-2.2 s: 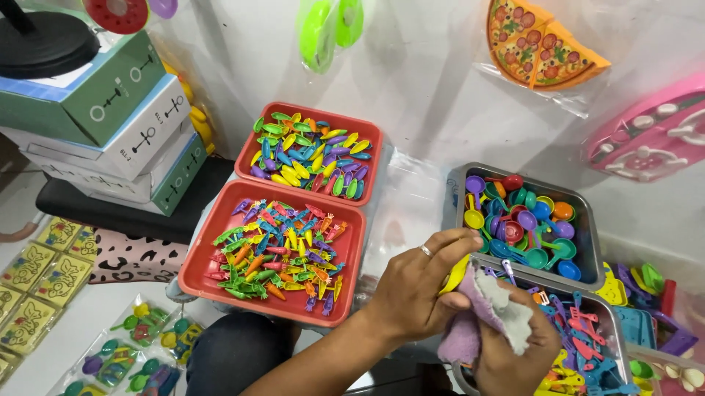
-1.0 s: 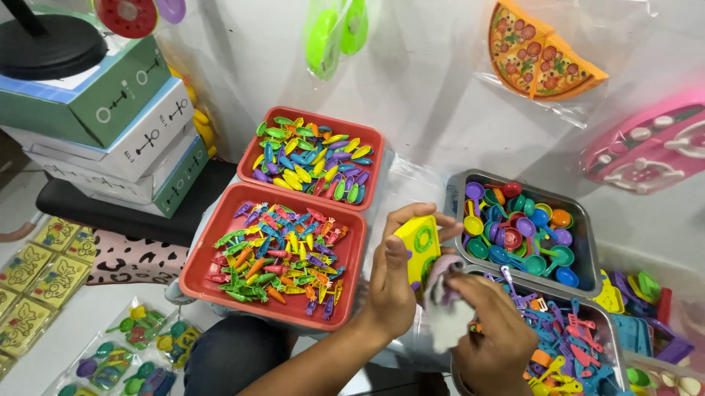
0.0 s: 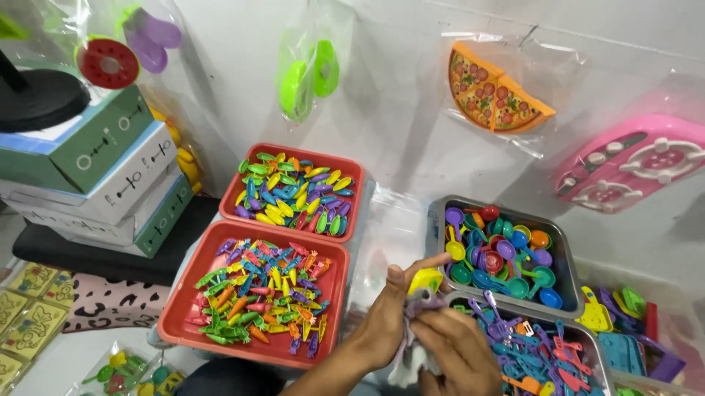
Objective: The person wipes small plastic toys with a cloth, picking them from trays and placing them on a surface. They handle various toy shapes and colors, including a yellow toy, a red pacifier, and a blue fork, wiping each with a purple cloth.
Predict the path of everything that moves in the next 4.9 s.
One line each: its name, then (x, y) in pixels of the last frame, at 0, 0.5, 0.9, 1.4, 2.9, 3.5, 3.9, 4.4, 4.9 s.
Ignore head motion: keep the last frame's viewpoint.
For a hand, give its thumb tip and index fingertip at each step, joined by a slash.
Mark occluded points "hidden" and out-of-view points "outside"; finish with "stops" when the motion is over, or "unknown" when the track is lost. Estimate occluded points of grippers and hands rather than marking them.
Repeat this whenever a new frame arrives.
yellow toy stove: (424, 283) (414, 295) (407, 303) (388, 266) (395, 274) (413, 281) (407, 280) (444, 326) (438, 265)
purple and white cloth: (418, 333) (449, 326) (457, 310) (413, 318) (404, 338) (416, 335) (420, 328) (485, 305) (439, 302)
left hand: (392, 274)/(452, 264) (433, 298)/(453, 308) (423, 281)/(443, 262) (365, 242)/(388, 226) (363, 250)/(414, 240) (380, 258)/(433, 251) (387, 250)/(419, 247) (434, 291)/(456, 319) (417, 279)/(433, 276)
right hand: (417, 358)/(412, 327) (448, 332)/(443, 296) (466, 314)/(466, 291) (435, 337)/(418, 310) (424, 366)/(405, 321) (429, 367)/(411, 318) (429, 352)/(419, 307) (498, 314)/(496, 284) (451, 329)/(437, 292)

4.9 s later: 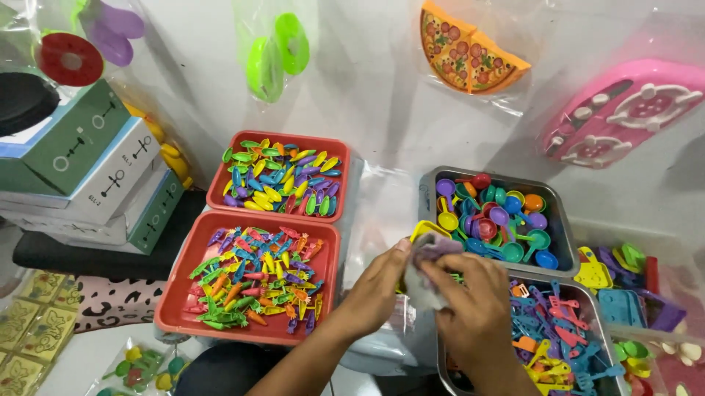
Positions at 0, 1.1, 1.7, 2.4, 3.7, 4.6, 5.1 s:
yellow toy stove: (425, 234) (421, 257) (412, 246) (436, 259) (420, 265) (419, 234) (420, 234)
purple and white cloth: (427, 271) (447, 272) (429, 282) (457, 270) (453, 273) (423, 278) (420, 286)
left hand: (403, 250)/(422, 246) (399, 247)/(414, 245) (388, 238)/(410, 239) (429, 262)/(449, 236) (407, 247)/(430, 263) (405, 250)/(420, 229) (397, 245)/(417, 217)
right hand: (442, 297)/(424, 261) (447, 296)/(436, 263) (447, 310)/(419, 268) (465, 297)/(470, 253) (470, 296)/(453, 266) (435, 303)/(427, 275) (432, 311)/(426, 287)

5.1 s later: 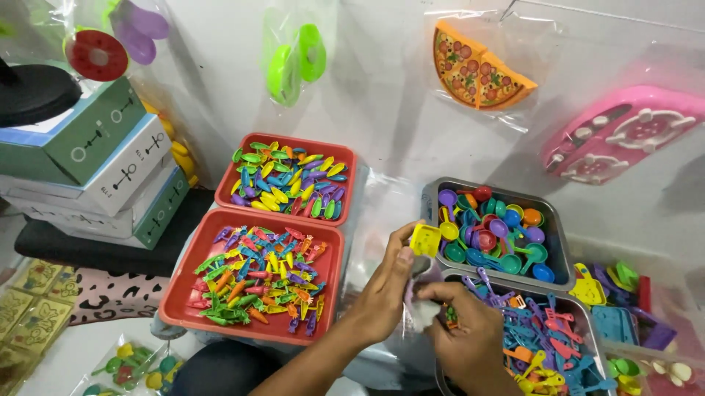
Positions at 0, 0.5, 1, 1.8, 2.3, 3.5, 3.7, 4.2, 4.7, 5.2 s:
yellow toy stove: (425, 241) (418, 241) (424, 260) (398, 251) (384, 239) hidden hidden (374, 246) stops
purple and white cloth: (422, 293) (419, 291) (446, 275) (450, 272) (432, 269) (422, 263) (416, 264) (418, 271) (440, 266) (436, 280)
left hand: (404, 250)/(422, 225) (397, 247)/(417, 224) (407, 246)/(436, 240) (399, 269)/(398, 225) (386, 271)/(407, 251) (421, 266)/(409, 253) (419, 275)/(417, 238) (411, 271)/(408, 252) (433, 291)/(436, 263) (417, 267)/(416, 232)
right hand: (432, 317)/(428, 293) (443, 315)/(426, 292) (460, 307)/(447, 275) (474, 255)/(490, 226) (443, 307)/(445, 270) (437, 282)/(445, 252) (428, 283)/(445, 240) (450, 268)/(457, 264) (446, 277)/(457, 278) (447, 287)/(466, 222)

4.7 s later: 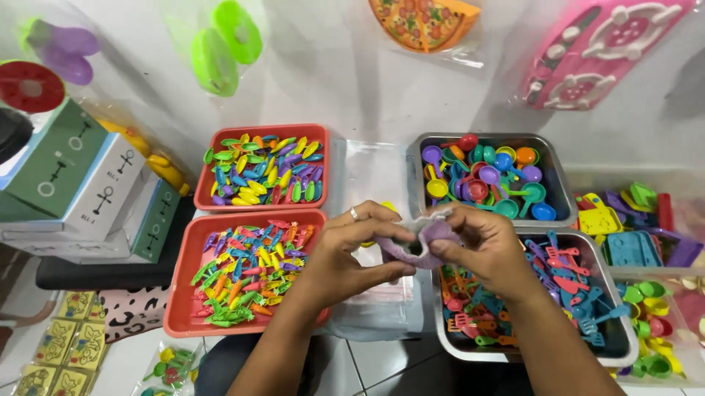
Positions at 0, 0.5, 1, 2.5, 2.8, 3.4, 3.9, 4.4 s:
purple and white cloth: (421, 240) (421, 254) (415, 259) (379, 200) (384, 216) (393, 242) (399, 252) (392, 216)
small red toy pot: hidden hidden hidden (514, 239) (407, 204) (425, 230) (431, 228) (432, 216)
left hand: (412, 268)/(410, 239) (399, 244)/(392, 209) (389, 254)/(396, 242) (380, 217)/(386, 200) (386, 234)/(405, 223) (386, 232)/(412, 227) (395, 242)/(420, 240) (390, 229)/(402, 250)
right hand: (433, 249)/(445, 248) (435, 259)/(447, 189) (446, 235)/(449, 220) (528, 253)/(516, 209) (399, 228)/(405, 188) (421, 256)/(424, 211) (421, 253)/(437, 205) (427, 242)/(436, 189)

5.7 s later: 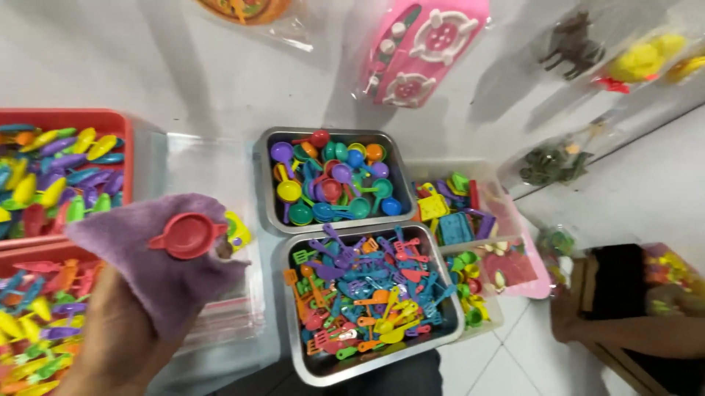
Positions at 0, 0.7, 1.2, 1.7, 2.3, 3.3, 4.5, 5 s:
purple and white cloth: (165, 256) (122, 249) (166, 234) (210, 227) (219, 251) (178, 268) (161, 268) (145, 270)
small red toy pot: (188, 235) (135, 233) (179, 232) (217, 224) (193, 266) (206, 243) (179, 226) (158, 243)
left hand: (137, 239)/(180, 221) (90, 222)/(115, 182) (162, 261)/(170, 226) (203, 255)/(223, 234) (182, 241)/(223, 222) (177, 253)/(175, 248) (167, 254)/(165, 232) (152, 257)/(132, 259)

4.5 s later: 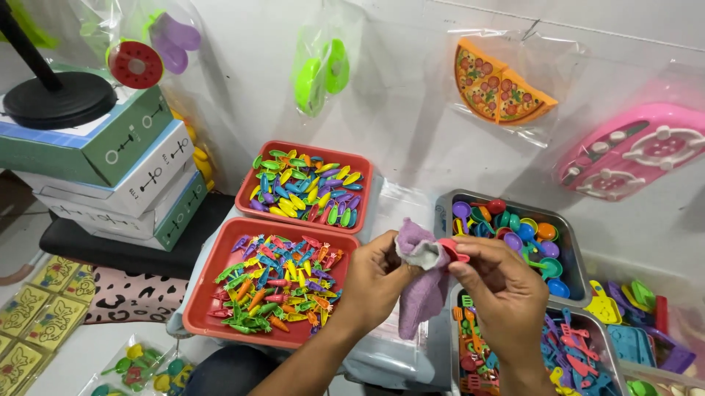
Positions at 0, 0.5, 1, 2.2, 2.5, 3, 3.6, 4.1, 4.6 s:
purple and white cloth: (422, 275) (412, 273) (411, 256) (349, 210) (358, 214) (364, 215) (378, 225) (431, 266) (437, 295)
small red toy pot: (452, 252) (435, 259) (447, 259) (408, 298) (408, 298) (408, 298) (408, 298) (408, 298) hidden
small orange toy pan: hidden hidden hidden hidden hidden (469, 228) (470, 208) (451, 250) hidden
small yellow toy pan: (464, 240) (464, 240) (464, 240) (464, 240) (466, 238) (502, 226) (507, 230) (512, 233) (512, 233)
left hand: (428, 268)/(430, 253) (417, 266)/(409, 263) (406, 249)/(414, 236) (325, 191)/(338, 189) (340, 195)/(349, 198) (352, 198)/(356, 202) (367, 207)/(378, 217) (406, 274)/(439, 241) (419, 289)/(429, 270)
right hand: (453, 270)/(460, 248) (427, 286)/(435, 248) (458, 265)/(445, 239) (503, 251)/(501, 238) (462, 242)/(473, 234) (505, 217)/(531, 194) (476, 219)/(481, 214) (457, 266)/(456, 262) (458, 307)/(452, 296)

